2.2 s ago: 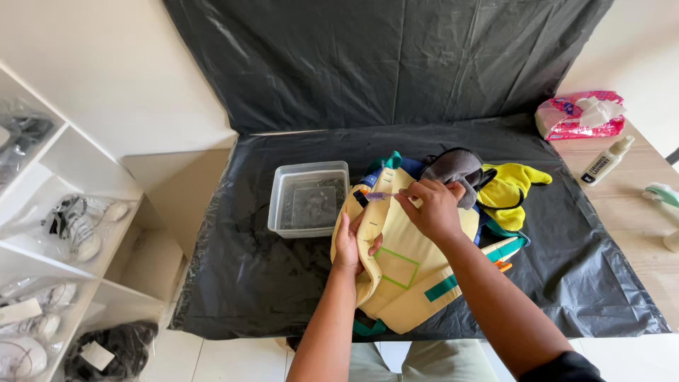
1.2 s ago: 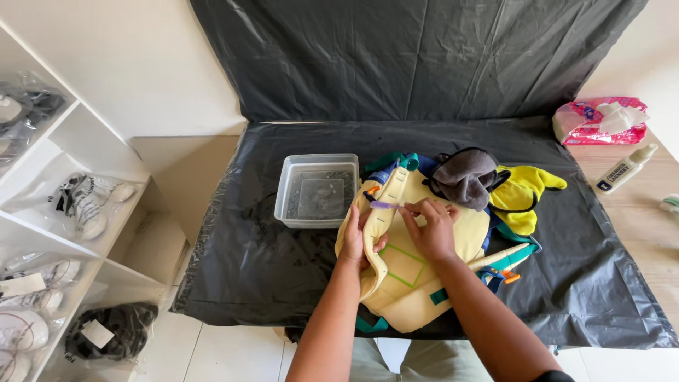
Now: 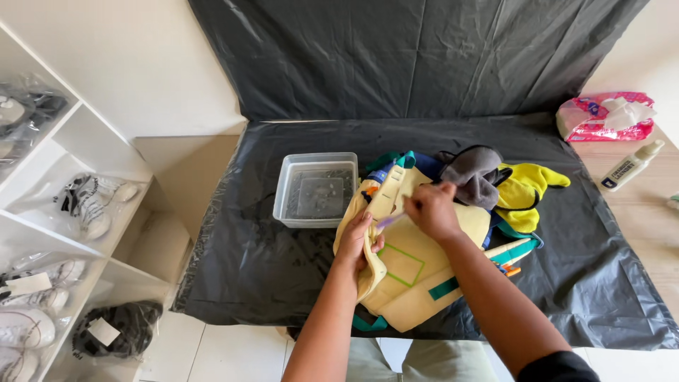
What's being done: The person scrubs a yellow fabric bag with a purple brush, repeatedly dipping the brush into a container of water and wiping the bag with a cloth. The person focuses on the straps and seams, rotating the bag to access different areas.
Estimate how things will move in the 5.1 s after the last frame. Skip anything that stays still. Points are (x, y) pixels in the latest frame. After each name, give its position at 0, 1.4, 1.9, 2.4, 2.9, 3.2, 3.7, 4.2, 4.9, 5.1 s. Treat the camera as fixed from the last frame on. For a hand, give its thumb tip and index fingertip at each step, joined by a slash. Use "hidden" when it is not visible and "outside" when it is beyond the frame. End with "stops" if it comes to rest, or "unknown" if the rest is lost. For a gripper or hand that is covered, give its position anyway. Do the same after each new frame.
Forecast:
purple toothbrush: (392, 220) (393, 197) (395, 187) (378, 204) (331, 201) (349, 175) (409, 164) stops
left hand: (373, 216)/(379, 203) (371, 211)/(380, 204) (375, 211)/(378, 197) (376, 214)/(376, 201) (376, 225)/(375, 212) (377, 214)/(375, 207) (391, 199)/(385, 177) (389, 190)/(392, 178) (404, 188)/(409, 173) (401, 191)/(404, 175)
right hand: (400, 201)/(415, 207) (416, 182)/(424, 195) (415, 175)/(427, 186) (394, 192)/(412, 202) (344, 193)/(345, 196) (361, 189)/(362, 186) (427, 178)/(426, 169) (426, 175)/(430, 172) (431, 172)/(438, 177) (431, 175)/(439, 178)

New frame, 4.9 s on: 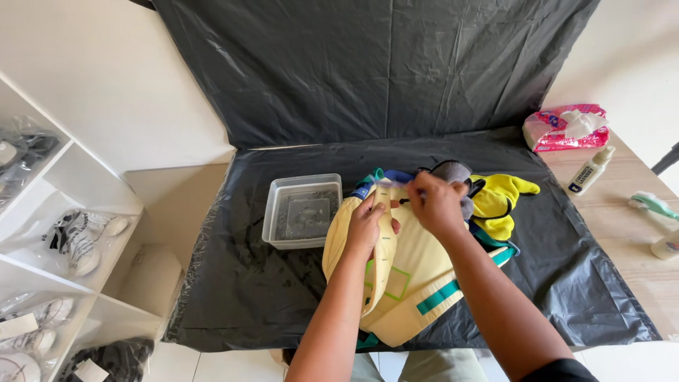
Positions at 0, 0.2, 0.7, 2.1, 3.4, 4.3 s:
purple toothbrush: (392, 185) (391, 187) (381, 202) (404, 178) (388, 203) (387, 189)
left hand: (384, 205)/(388, 190) (382, 208)/(384, 193) (383, 213)/(386, 202) (385, 212)/(386, 194) (371, 202)/(382, 205) (366, 202)/(373, 211)
right hand: (408, 189)/(415, 193) (409, 192)/(416, 194) (397, 202)/(406, 202) (419, 184)/(426, 184) (399, 196)/(409, 198) (401, 187)/(412, 190)

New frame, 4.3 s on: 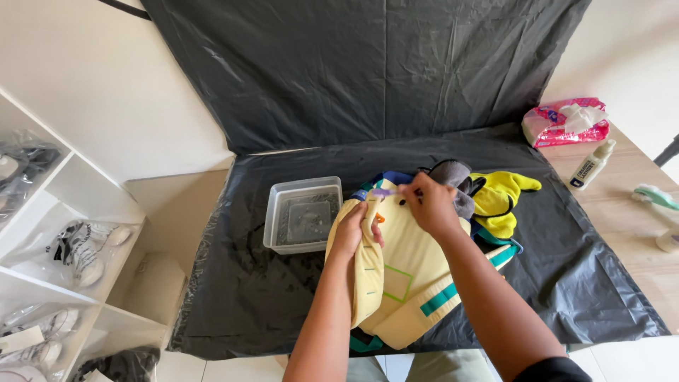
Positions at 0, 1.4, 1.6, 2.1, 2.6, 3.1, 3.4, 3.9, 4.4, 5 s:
purple toothbrush: (386, 192) (360, 175) (320, 215) (355, 186) (387, 200) (384, 206) (391, 192) (385, 203) (386, 211) (389, 209)
left hand: (366, 206)/(373, 214) (376, 220)/(380, 212) (376, 221)/(378, 212) (373, 213)/(372, 204) (381, 212)/(373, 192) (389, 213)/(397, 214) (390, 216)/(388, 201) (391, 213)/(392, 202) (386, 212)/(381, 190) (368, 203)/(379, 218)
right hand: (400, 190)/(411, 192) (382, 196)/(381, 196) (335, 218)/(329, 219) (379, 197)/(373, 188) (405, 200)/(414, 203) (399, 205)/(408, 204) (407, 193)/(419, 195) (402, 204)/(412, 205) (401, 212)/(413, 210) (405, 210)/(415, 206)

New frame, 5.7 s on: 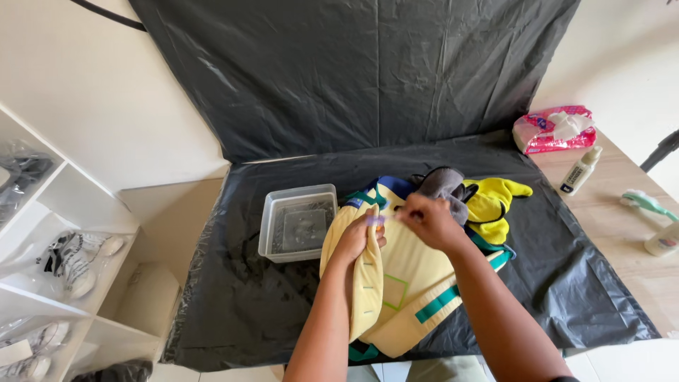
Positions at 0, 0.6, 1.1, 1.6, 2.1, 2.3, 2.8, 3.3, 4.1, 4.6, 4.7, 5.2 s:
purple toothbrush: (380, 220) (387, 212) (415, 227) (405, 208) (394, 186) (389, 177) (319, 217) (376, 223) (375, 232) (375, 229) (360, 258) (365, 252)
left hand: (371, 209)/(378, 225) (373, 211)/(382, 229) (368, 226)/(373, 201) (415, 303)/(382, 265) (363, 257)/(350, 259) (370, 270)/(355, 258) (363, 321)/(343, 300) (354, 223)/(356, 225) (348, 227)/(354, 232) (311, 220)/(377, 227) (311, 219)/(378, 224) (318, 215)/(377, 239)
right hand: (394, 218)/(403, 217) (398, 211)/(408, 212) (410, 231)/(414, 223) (423, 224)/(421, 224) (459, 191)/(459, 198) (416, 198)/(407, 187) (330, 233)/(330, 236) (394, 227)/(396, 223) (393, 235)/(400, 234) (398, 233)/(404, 236) (383, 261)/(387, 263) (387, 257)/(392, 258)

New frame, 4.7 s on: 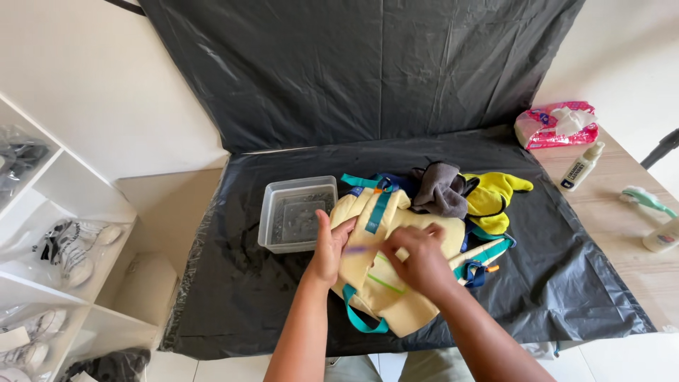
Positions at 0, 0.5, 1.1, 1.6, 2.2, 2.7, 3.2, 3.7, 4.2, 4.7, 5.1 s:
purple toothbrush: (361, 248) (366, 243) (357, 256) (359, 257) (363, 237) (357, 252) (345, 280) (404, 206) (436, 175) (362, 247) (341, 347)
grey cloth with yellow underside: (441, 190) (441, 190) (441, 190) (441, 190) (441, 190) (441, 190) (441, 190) (441, 190) (438, 189) (370, 224) (354, 291)
left hand: (313, 208)/(380, 214) (320, 204)/(378, 229) (324, 199)/(388, 217) (320, 206)/(380, 217) (316, 216)/(372, 225) (313, 216)/(369, 224) (311, 213)/(373, 218) (305, 209)/(366, 217) (323, 202)/(383, 219) (311, 213)/(359, 208) (298, 210)/(362, 197)
right hand: (384, 252)/(388, 254) (388, 248)/(394, 249) (379, 253)/(387, 259) (382, 253)/(389, 258) (390, 241)/(393, 243) (379, 254)/(381, 258) (363, 275)/(371, 277) (425, 216)/(426, 217) (447, 189)/(449, 183) (380, 252)/(377, 235) (356, 324)/(335, 299)

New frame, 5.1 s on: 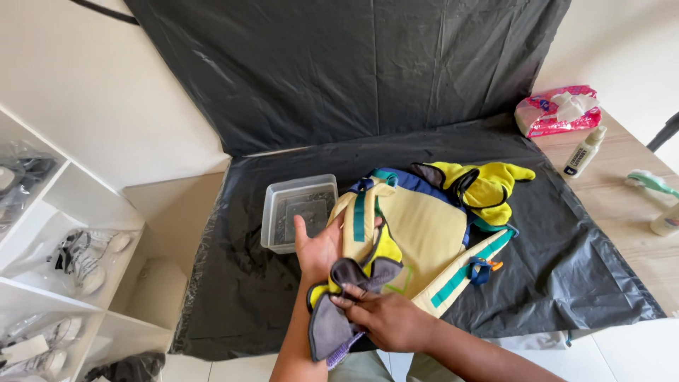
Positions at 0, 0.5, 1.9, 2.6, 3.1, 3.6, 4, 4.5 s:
purple toothbrush: (344, 348) (352, 241) (422, 201) (418, 200) (416, 195) (304, 214) (322, 200) (367, 225)
grey cloth with yellow underside: (348, 292) (345, 227) (432, 199) (431, 200) (430, 197) (430, 190) stops
left hand: (296, 213)/(359, 198) (301, 221)/(354, 211) (386, 261)/(381, 223) (351, 218)/(368, 224) (365, 223)/(371, 224) (373, 233)/(365, 224) (377, 240)/(368, 224) (357, 214)/(364, 220)
right hand: (358, 325)/(336, 300) (371, 232)/(366, 224) (440, 213)/(443, 204) (443, 210)/(441, 205) (433, 203)/(442, 196) (327, 214)/(326, 218) (343, 208)/(337, 202) (389, 233)/(392, 229)

